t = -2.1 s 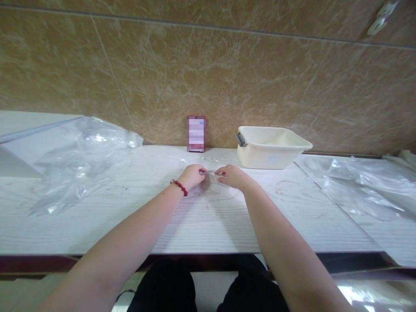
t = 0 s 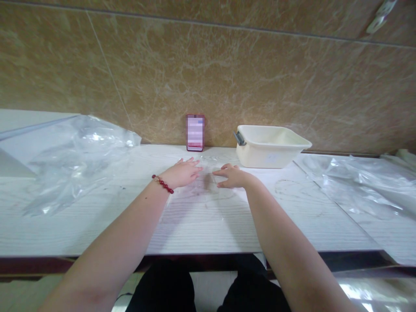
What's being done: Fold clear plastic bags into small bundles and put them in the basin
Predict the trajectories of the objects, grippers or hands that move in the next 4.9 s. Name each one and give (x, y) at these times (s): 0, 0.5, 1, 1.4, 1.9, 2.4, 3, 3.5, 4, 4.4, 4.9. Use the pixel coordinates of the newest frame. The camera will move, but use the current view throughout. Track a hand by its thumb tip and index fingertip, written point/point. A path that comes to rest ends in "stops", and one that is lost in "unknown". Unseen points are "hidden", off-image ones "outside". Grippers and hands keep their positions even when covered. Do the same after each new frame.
clear plastic bag: (207, 178) (206, 179) (199, 184) (195, 188) (192, 183) (196, 165) stops
left hand: (198, 175)/(203, 172) (198, 177)/(203, 175) (192, 171)/(199, 169) (191, 170)/(196, 168) (191, 159)/(197, 167) (177, 153)/(188, 155) (188, 162)/(189, 159) (186, 163)/(183, 151) (176, 153)/(176, 146) (174, 150)/(171, 146) (176, 148)/(175, 146)
right hand: (217, 186)/(213, 173) (215, 176)/(213, 166) (212, 195)/(211, 193) (212, 218)/(212, 218) (213, 191)/(210, 191) (211, 152)/(210, 153) (210, 167)/(213, 160) (212, 170)/(209, 161) (212, 168)/(212, 163) (223, 150)/(222, 152) (225, 147)/(219, 150)

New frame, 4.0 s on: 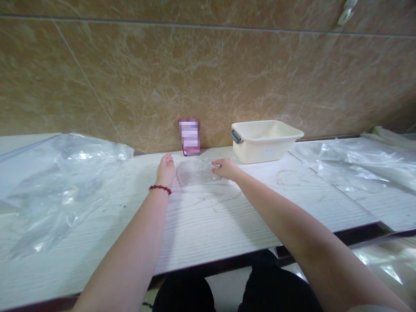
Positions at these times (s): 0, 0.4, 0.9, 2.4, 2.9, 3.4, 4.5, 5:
left hand: (174, 160)/(173, 154) (172, 158)/(168, 154) (174, 156)/(172, 153) (182, 165)/(177, 159) (182, 168)/(179, 161) (203, 173)/(203, 165) (198, 173)/(193, 166) (199, 174)/(187, 166)
right hand: (213, 170)/(212, 165) (222, 151)/(220, 153) (223, 148)/(217, 151) (214, 165)/(211, 160) (208, 170)/(208, 164) (207, 172)/(208, 165) (198, 171)/(197, 161) (210, 180)/(206, 163)

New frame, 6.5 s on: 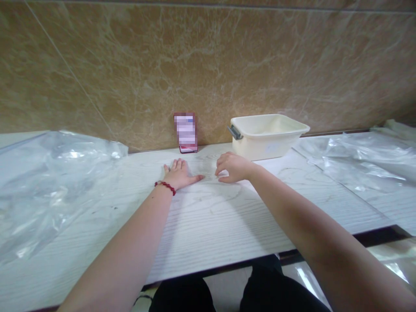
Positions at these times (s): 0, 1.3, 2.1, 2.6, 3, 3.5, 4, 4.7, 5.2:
clear plastic bag: (202, 168) (203, 168) (203, 168) (204, 167) (205, 168) (202, 157) (201, 172) (201, 178) (201, 178)
left hand: (201, 176)/(186, 161) (201, 176)/(186, 161) (201, 174)/(188, 158) (200, 177)/(202, 163) (196, 175)/(201, 172) (195, 158)/(200, 159) (193, 164)/(198, 163) (197, 169)/(206, 169) (195, 171)/(203, 170)
right hand: (221, 180)/(217, 177) (224, 176)/(220, 178) (220, 177)/(218, 179) (217, 171)/(215, 171) (214, 166)/(212, 161) (229, 141)/(218, 143) (212, 157)/(210, 160) (205, 164)/(207, 166) (216, 166)/(220, 169)

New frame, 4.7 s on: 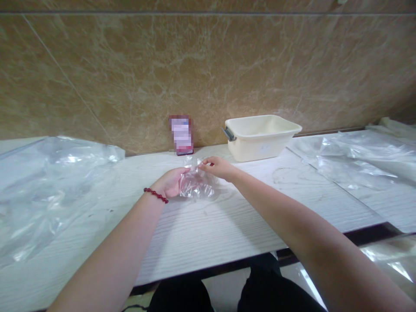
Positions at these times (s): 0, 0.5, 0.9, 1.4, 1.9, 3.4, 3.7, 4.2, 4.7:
clear plastic bag: (196, 179) (196, 180) (195, 181) (194, 178) (193, 173) (196, 174) (197, 171) stops
left hand: (192, 171)/(201, 171) (189, 173)/(197, 171) (189, 172)/(196, 172) (187, 171)/(195, 172) (184, 164)/(195, 163) (186, 171)/(192, 165) (185, 170)/(190, 165) (184, 166)/(185, 162) (177, 162)/(183, 159)
right hand: (199, 166)/(201, 168) (210, 168)/(214, 170) (207, 187)/(209, 187) (207, 187)/(208, 188) (208, 161)/(212, 163) (209, 165)/(206, 163) (209, 163)/(206, 161) (209, 160)/(210, 161) (212, 161)/(214, 161)

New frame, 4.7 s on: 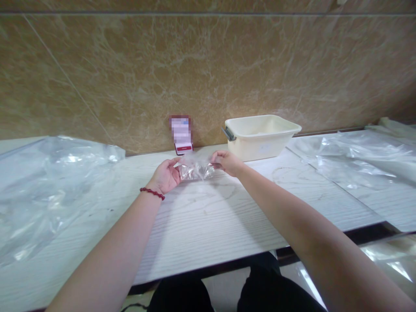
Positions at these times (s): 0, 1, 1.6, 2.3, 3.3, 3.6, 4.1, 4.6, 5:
left hand: (177, 161)/(183, 159) (177, 158)/(182, 156) (181, 162)/(180, 159) (185, 166)/(182, 160) (190, 171)/(186, 161) (187, 171)/(187, 158) (183, 169)/(187, 156) (189, 171)/(192, 166) (185, 162)/(186, 156)
right hand: (212, 160)/(214, 160) (202, 163)/(202, 167) (205, 163)/(210, 156) (209, 164)/(211, 155) (209, 162)/(212, 152) (210, 165)/(210, 153) (213, 159)/(208, 153) (213, 166)/(211, 161) (210, 157)/(213, 158)

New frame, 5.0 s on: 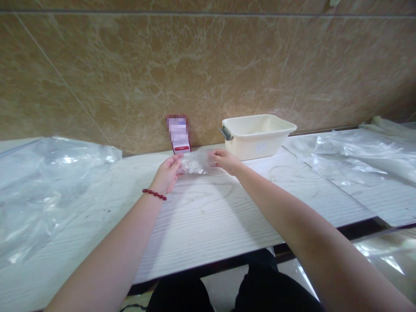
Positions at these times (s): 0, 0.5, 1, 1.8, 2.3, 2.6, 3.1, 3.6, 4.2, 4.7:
clear plastic bag: (196, 162) (197, 162) (199, 163) (199, 163) (199, 164) (198, 162) (201, 171) (202, 177) (200, 177) (196, 164)
left hand: (182, 162)/(184, 156) (186, 162)/(186, 154) (188, 165)/(187, 154) (188, 166)/(189, 158) (189, 171)/(190, 162) (188, 172)/(189, 162) (191, 179)/(191, 168) (197, 185)/(202, 172) (196, 183)/(196, 169) (192, 171)/(187, 153)
right hand: (207, 156)/(211, 158) (205, 167)/(202, 165) (204, 167)/(199, 160) (205, 161)/(207, 162) (207, 160)/(211, 157) (209, 160)/(207, 152) (220, 162)/(215, 163) (196, 175)/(194, 169) (207, 167)/(211, 158) (202, 155)/(199, 161)

